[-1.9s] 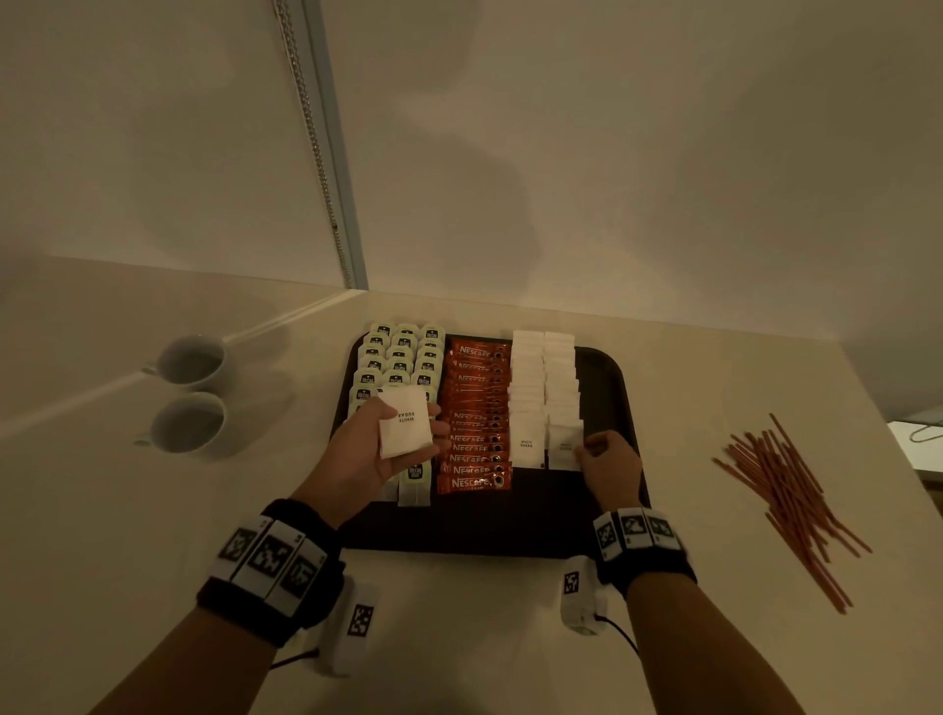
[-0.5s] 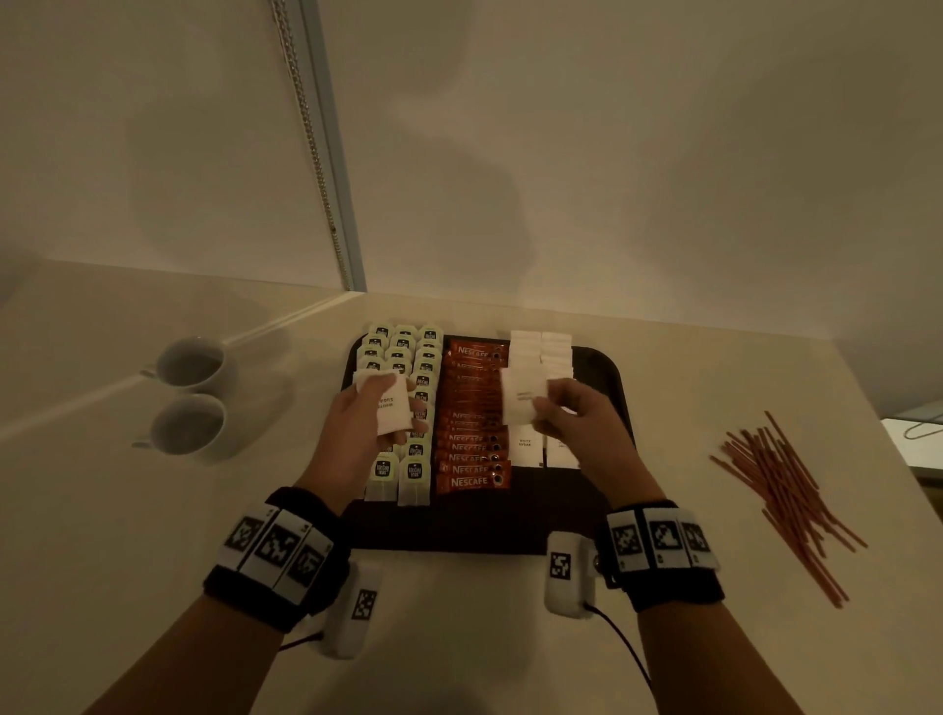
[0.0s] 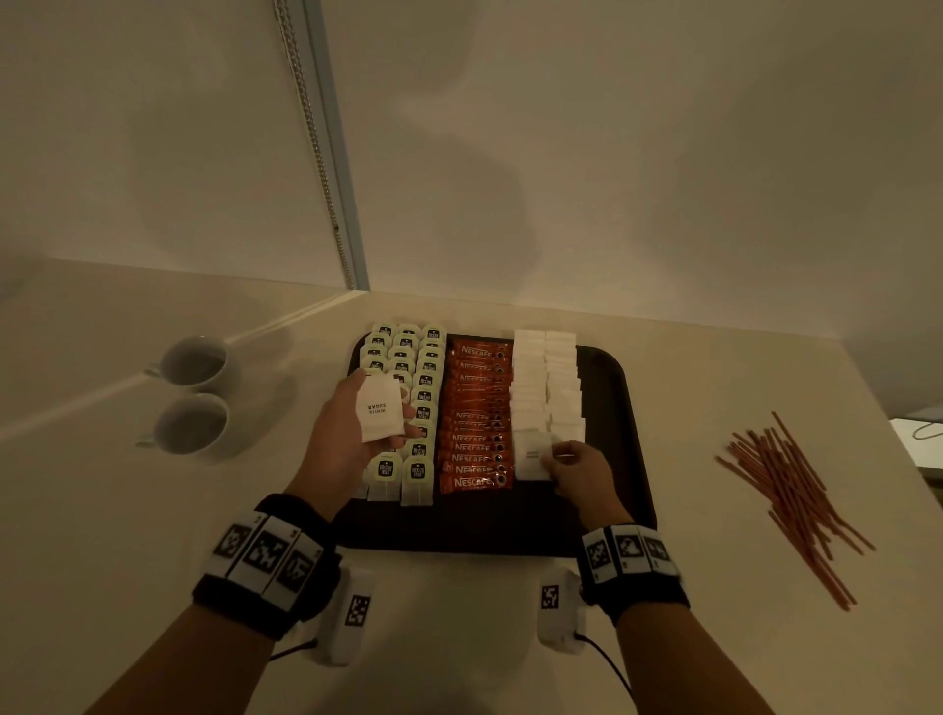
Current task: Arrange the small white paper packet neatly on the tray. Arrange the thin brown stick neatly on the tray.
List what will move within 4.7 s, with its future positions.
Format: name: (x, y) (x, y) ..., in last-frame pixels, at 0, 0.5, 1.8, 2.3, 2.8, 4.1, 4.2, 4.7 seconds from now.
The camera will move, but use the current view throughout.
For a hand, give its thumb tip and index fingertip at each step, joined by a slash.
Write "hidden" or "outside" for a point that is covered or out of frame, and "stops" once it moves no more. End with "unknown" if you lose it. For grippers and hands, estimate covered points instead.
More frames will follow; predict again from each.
white sugar packet: (379, 408) (395, 411) (568, 457) stops
left hand: (359, 370)/(406, 393) (389, 404)/(409, 387) (251, 557)/(273, 554) (197, 592)/(221, 591) unknown
right hand: (544, 457)/(548, 450) (527, 436)/(541, 435) (580, 461)/(585, 457) (568, 453)/(586, 433) unknown

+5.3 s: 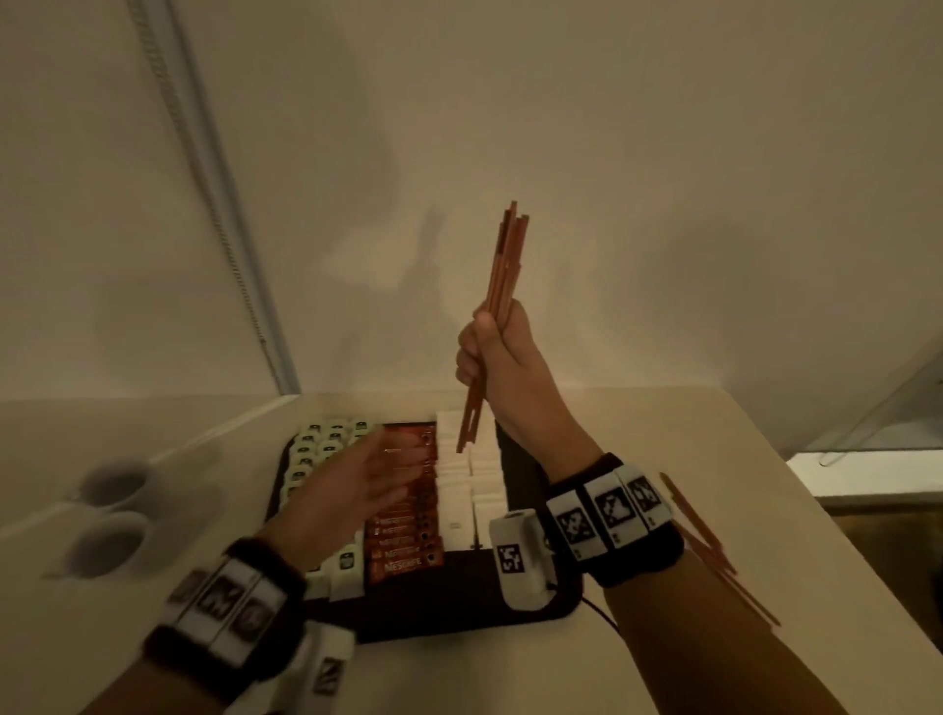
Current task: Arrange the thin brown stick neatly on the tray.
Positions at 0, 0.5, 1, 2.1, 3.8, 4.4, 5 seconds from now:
large bunch of brown stir sticks: (494, 321) (338, 407) (336, 413) (331, 460) hidden hidden hidden
left hand: (381, 425)/(418, 441) (323, 439)/(356, 427) (323, 458)/(349, 434) (359, 443)/(369, 433) unknown
right hand: (480, 317)/(475, 327) (311, 398)/(315, 372) (310, 390)/(296, 402) (314, 539)/(306, 398) unknown

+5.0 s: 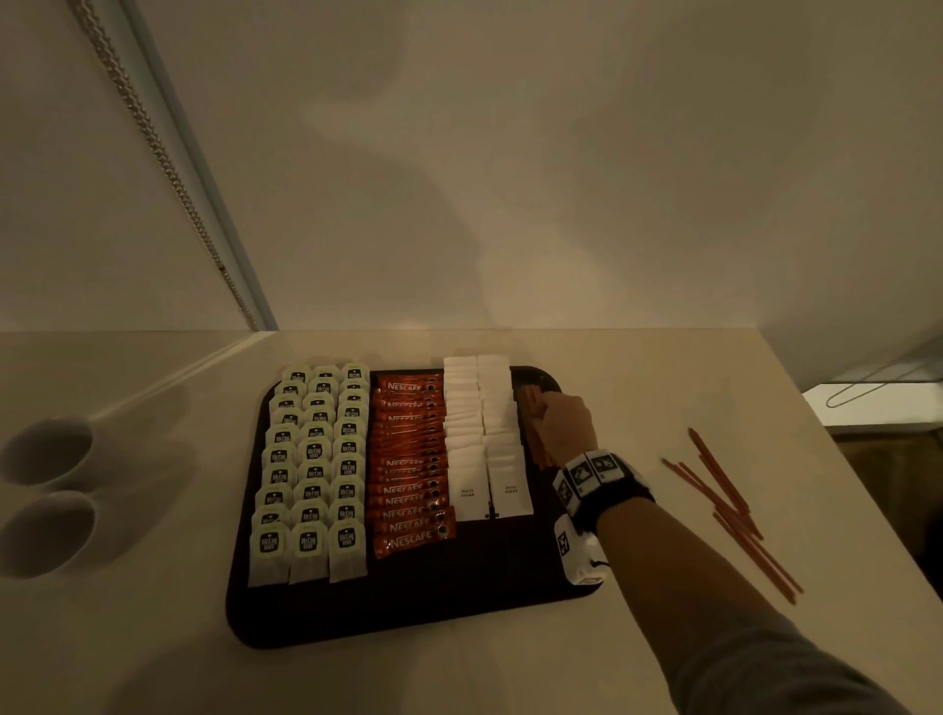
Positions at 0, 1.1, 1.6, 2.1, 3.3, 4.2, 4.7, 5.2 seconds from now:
small bunch of brown stir sticks: (718, 484) hidden hidden hidden (533, 330) (515, 412) (510, 447) (518, 445)
few brown stir sticks: (757, 556) (757, 556) (757, 556) (757, 556) (757, 556) (734, 531) (729, 527) (536, 419)

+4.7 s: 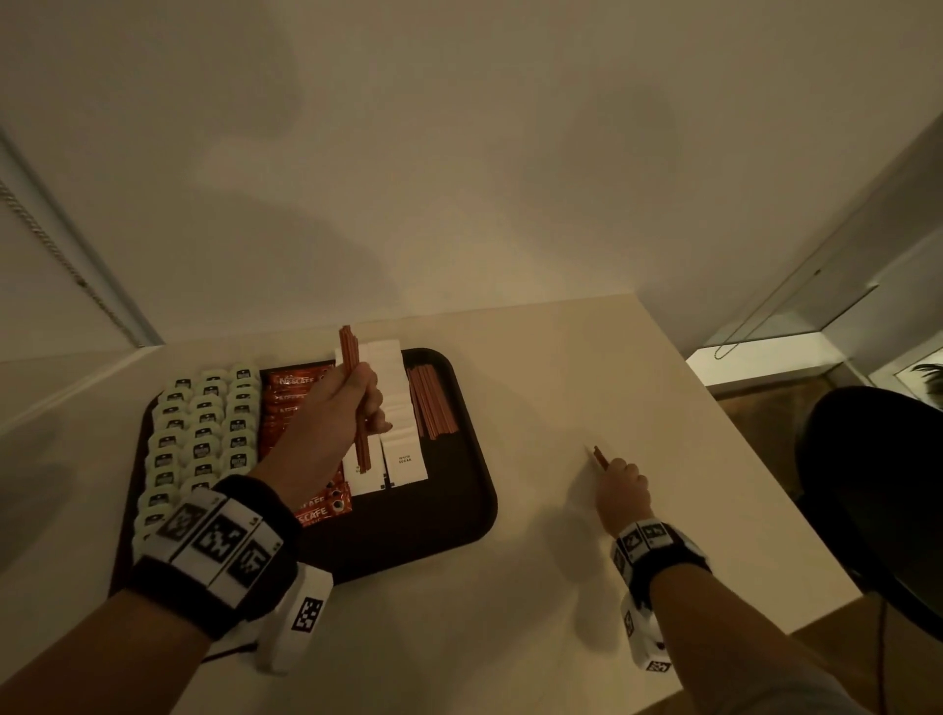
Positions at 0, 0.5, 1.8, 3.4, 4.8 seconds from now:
small bunch of brown stir sticks: (357, 398) (352, 391) (205, 405) hidden (458, 403)
few brown stir sticks: (603, 460) (342, 374) outside hidden (461, 404)
left hand: (364, 363)/(377, 391) (386, 362)/(391, 369) (233, 359)/(224, 375) unknown
right hand: (610, 477)/(614, 473) (387, 393)/(391, 388) (201, 530)/(174, 322) unknown

